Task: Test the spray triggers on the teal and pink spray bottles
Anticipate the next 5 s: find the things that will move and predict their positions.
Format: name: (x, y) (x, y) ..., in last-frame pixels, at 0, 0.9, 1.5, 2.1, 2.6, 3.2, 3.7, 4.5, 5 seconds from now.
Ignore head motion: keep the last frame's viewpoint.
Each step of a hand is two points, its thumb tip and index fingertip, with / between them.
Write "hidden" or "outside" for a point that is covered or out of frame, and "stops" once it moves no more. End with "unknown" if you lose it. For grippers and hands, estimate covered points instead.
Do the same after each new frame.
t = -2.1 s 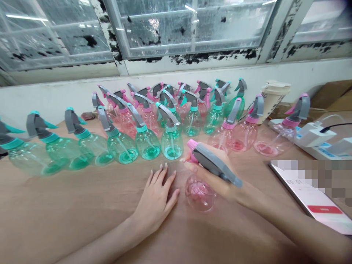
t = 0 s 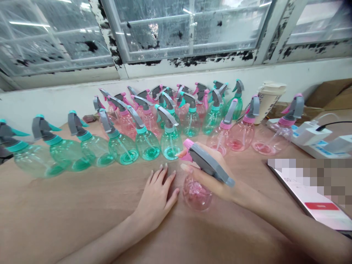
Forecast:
pink spray bottle: (199, 180) (199, 180) (201, 182) (200, 187) (209, 162) (195, 139) (195, 136) stops
pink spray bottle: (221, 133) (221, 133) (221, 133) (221, 133) (221, 133) (221, 133) (221, 133) (221, 135) (243, 201)
left hand: (176, 188)/(176, 175) (176, 189)/(176, 174) (176, 188)/(175, 174) (176, 188)/(175, 173) (177, 188)/(175, 173) (175, 187)/(174, 173) (175, 186)/(174, 173) (175, 184)/(174, 172) (212, 217)/(203, 176)
right hand: (184, 166)/(187, 162) (184, 169)/(181, 159) (184, 166)/(188, 165) (190, 197)/(189, 149) (208, 167)/(213, 162) (189, 138)/(197, 136) (222, 148)/(227, 139) (215, 128)/(225, 123) (238, 195)/(235, 177)

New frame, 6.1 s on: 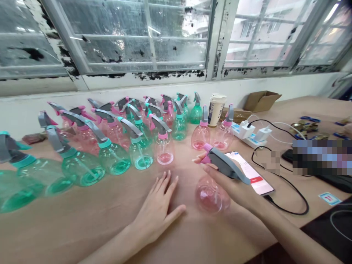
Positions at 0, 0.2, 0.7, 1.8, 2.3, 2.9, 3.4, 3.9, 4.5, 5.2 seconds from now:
pink spray bottle: (213, 188) (207, 171) (194, 155) (196, 158) (199, 160) (202, 160) (200, 160) (199, 160) (198, 159) (195, 159)
left hand: (185, 208)/(179, 179) (179, 206)/(177, 182) stops
right hand: (205, 166)/(198, 156) (205, 156)/(201, 151) (203, 154)/(203, 154) (208, 156)/(207, 159) (212, 156)/(213, 164) (215, 161)/(208, 158) (207, 168)/(203, 157) unknown

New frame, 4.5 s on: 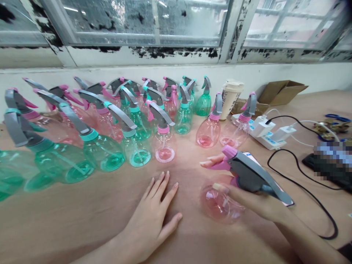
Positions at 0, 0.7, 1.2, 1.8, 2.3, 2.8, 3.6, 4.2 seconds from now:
pink spray bottle: (225, 192) (224, 198) (224, 200) (225, 201) (223, 200) (221, 199) (215, 194) (193, 140)
right hand: (213, 187)/(206, 162) (209, 184)/(200, 159) (210, 190)/(202, 181) (209, 196)/(200, 162) (209, 204)/(201, 164) (209, 207)/(203, 173) (224, 202)/(228, 181) (191, 143)/(200, 131)

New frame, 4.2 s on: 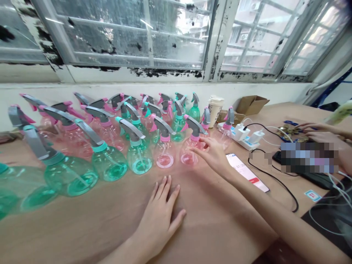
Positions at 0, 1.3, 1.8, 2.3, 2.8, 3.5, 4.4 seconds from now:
pink spray bottle: (191, 146) (186, 141) stops
pink spray bottle: (204, 128) (202, 134) (212, 143) (224, 168) (222, 166) (205, 161) (208, 163)
right hand: (190, 148)/(195, 138) (200, 133)/(208, 128) (209, 146)/(214, 139) (226, 188)/(227, 158) (215, 153)/(216, 144) (204, 155)/(206, 157) (205, 156)/(207, 155)

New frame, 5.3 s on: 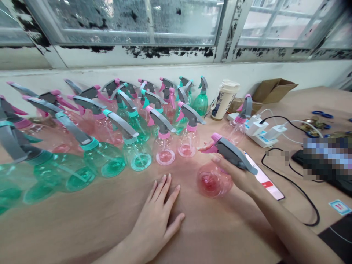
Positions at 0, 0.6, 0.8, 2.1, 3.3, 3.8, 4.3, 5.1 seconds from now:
right hand: (210, 158)/(217, 162) (209, 156)/(218, 162) (209, 158)/(217, 163) (211, 154)/(208, 152) (210, 156)/(212, 158) (209, 156)/(209, 155) (211, 155)/(209, 157) (212, 151)/(208, 148)

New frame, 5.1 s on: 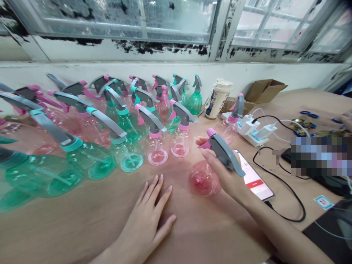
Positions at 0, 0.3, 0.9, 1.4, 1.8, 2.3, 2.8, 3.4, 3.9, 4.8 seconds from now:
pink spray bottle: (206, 171) (209, 174) (207, 172) (210, 176) (212, 177) (211, 173) (208, 139) (203, 130) stops
pink spray bottle: (228, 128) (228, 128) (228, 128) (228, 128) (228, 128) (228, 128) (228, 128) (228, 128) (228, 128) (242, 173)
right hand: (203, 151)/(200, 148) (208, 152)/(207, 161) (201, 154)/(196, 152) (203, 157)/(200, 158) (198, 168)/(206, 139) (214, 173)/(220, 161) (211, 136)/(211, 131) (206, 133)/(210, 120) (238, 125)/(244, 123) (237, 161)/(231, 157)

